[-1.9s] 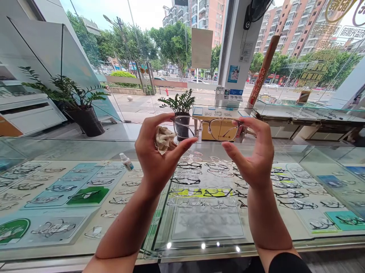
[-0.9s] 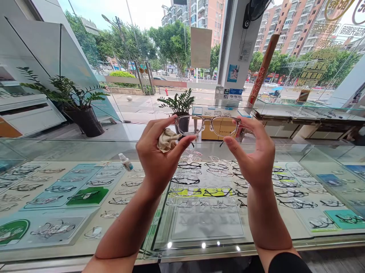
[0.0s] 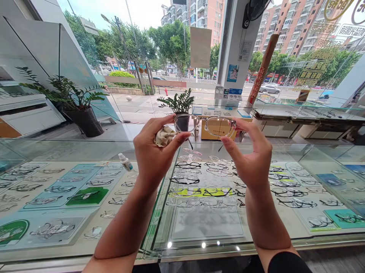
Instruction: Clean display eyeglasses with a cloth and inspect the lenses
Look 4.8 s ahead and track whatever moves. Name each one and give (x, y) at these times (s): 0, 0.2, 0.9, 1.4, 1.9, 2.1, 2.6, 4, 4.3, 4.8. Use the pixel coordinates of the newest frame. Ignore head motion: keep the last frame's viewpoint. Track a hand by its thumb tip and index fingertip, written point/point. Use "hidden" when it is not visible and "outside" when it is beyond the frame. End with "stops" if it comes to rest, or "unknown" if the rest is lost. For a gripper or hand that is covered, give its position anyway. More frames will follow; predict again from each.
left hand: (190, 132)/(179, 118) (190, 132)/(179, 118) (192, 133)/(176, 121) (195, 135)/(176, 123) (197, 136)/(177, 125) (198, 137)/(177, 125) (198, 138)/(179, 125) (195, 137)/(179, 123) stops

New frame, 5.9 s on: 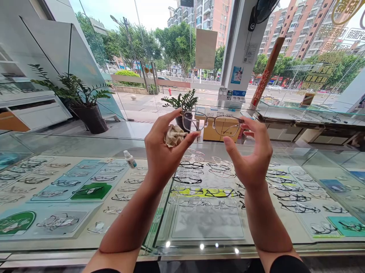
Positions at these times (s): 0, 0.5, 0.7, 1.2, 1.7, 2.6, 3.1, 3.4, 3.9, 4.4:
thin-rimmed grey eyeglasses: (210, 124) (210, 124) (207, 124) (205, 124) (205, 123) (211, 128) (211, 130) (212, 131) (216, 131) (218, 135)
beige cleaning cloth: (175, 136) (179, 137) (175, 138) (174, 137) (174, 137) (178, 137) (178, 141) (178, 142) (183, 140) (192, 141)
left hand: (200, 133)/(184, 113) (202, 132)/(182, 109) (200, 134)/(174, 110) (200, 132)/(177, 113) (199, 130)/(178, 114) (204, 134)/(182, 111) (205, 138)/(178, 114) (205, 141)/(176, 117) (208, 136)/(187, 116) (215, 145)/(202, 121)
right hand: (228, 138)/(238, 117) (224, 140)/(239, 117) (227, 140)/(237, 115) (235, 133)/(233, 118) (237, 132)/(233, 122) (246, 133)/(244, 126) (247, 131)/(244, 127) (249, 132)/(245, 127) (246, 126)/(243, 125) (225, 135)/(221, 136)

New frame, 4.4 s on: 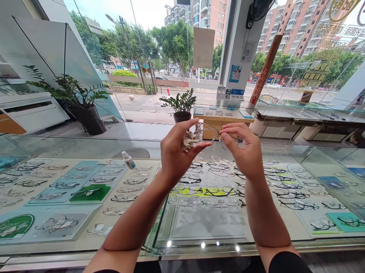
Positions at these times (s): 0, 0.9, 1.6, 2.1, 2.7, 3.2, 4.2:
thin-rimmed grey eyeglasses: (216, 134) (219, 149) (221, 215) (241, 225) (244, 228) (243, 229) (246, 225)
beige cleaning cloth: (189, 140) (193, 147) (182, 222) (147, 213) (142, 212) (143, 209) (130, 212)
left hand: (213, 145)/(200, 120) (218, 160)/(205, 129) (209, 227)/(201, 183) (152, 200)/(153, 186) (146, 208)/(146, 193) (148, 191)/(144, 192) (116, 196)/(112, 194)
right hand: (223, 134)/(219, 135) (220, 142)/(219, 151) (223, 223)/(222, 216) (242, 226)/(236, 222) (245, 228)/(239, 224) (244, 231)/(238, 227) (247, 225)/(242, 222)

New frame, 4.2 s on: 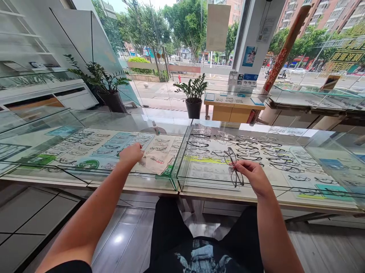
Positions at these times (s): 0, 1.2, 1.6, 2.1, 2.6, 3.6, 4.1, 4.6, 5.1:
thin-rimmed grey eyeglasses: (235, 167) (224, 138) (224, 144) hidden hidden hidden hidden hidden hidden
clear pink eyeglasses with tag: hidden hidden hidden hidden hidden (221, 134) (216, 115) (207, 124) (210, 128)
left hand: (146, 152)/(143, 150) (224, 138)/(221, 141) (220, 147)/(219, 147) (219, 148)/(219, 149) (221, 142)/(222, 146) (222, 132)/(221, 136) (213, 116)/(216, 115) (205, 132)/(208, 123) (209, 133)/(210, 127)
right hand: (235, 164)/(233, 168) (244, 126)/(248, 133) (247, 124)/(249, 133) (249, 128)/(248, 129) (251, 125)/(248, 133) (245, 130)/(247, 134) (239, 133)/(240, 136) (208, 127)/(209, 131) (213, 127)/(213, 131)

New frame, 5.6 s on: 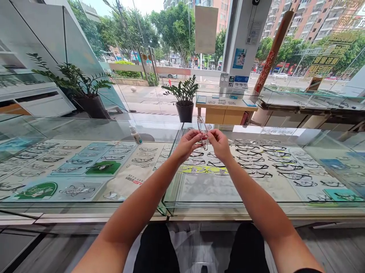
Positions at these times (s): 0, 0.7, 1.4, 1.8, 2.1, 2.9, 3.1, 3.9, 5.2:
clear pink eyeglasses with tag: (202, 133) (207, 133) (199, 132) (206, 134) (206, 135) (213, 132) (221, 133) (222, 131) (208, 131)
small white spray bottle: (136, 136) (136, 136) (136, 136) (136, 136) (136, 136) (136, 136) (138, 134) (147, 127) (190, 137)
left hand: (202, 134)/(200, 136) (204, 137)/(199, 140) (198, 130)/(194, 133) (202, 135)/(199, 137) (202, 134)/(198, 137) (150, 126)/(142, 123) (145, 132)/(129, 128) (154, 126)/(150, 123) (195, 127)/(195, 143)
right hand: (207, 132)/(208, 136) (208, 134)/(217, 126) (210, 138)/(206, 136) (217, 133)/(217, 122) (204, 140)/(204, 134) (208, 135)/(206, 138) (214, 131)/(212, 132) (216, 130)/(212, 131) (208, 132)/(201, 136)

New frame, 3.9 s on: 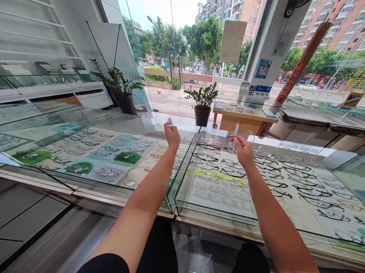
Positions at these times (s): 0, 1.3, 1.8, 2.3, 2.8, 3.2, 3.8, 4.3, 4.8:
clear pink eyeglasses with tag: (240, 139) (226, 137) (231, 137) (232, 137) (231, 135) (231, 136) (229, 138) stops
beige cleaning cloth: (137, 175) (137, 175) (137, 175) (137, 175) (137, 175) (137, 175) (150, 172) (149, 178) (146, 183)
small white spray bottle: (170, 126) (213, 141) (203, 132) (177, 132) (181, 134) stops
left hand: (175, 126)/(172, 123) (215, 132)/(211, 148) (197, 121)/(200, 132) (178, 133)/(175, 131) (178, 132)/(167, 128) (184, 124)/(170, 103) (157, 185)/(159, 166) (148, 194)/(155, 179) (137, 195)/(149, 190)
right hand: (234, 137)/(229, 138) (226, 138)/(218, 141) (234, 135)/(225, 137) (234, 136)/(226, 137) (233, 134)/(226, 137) stops

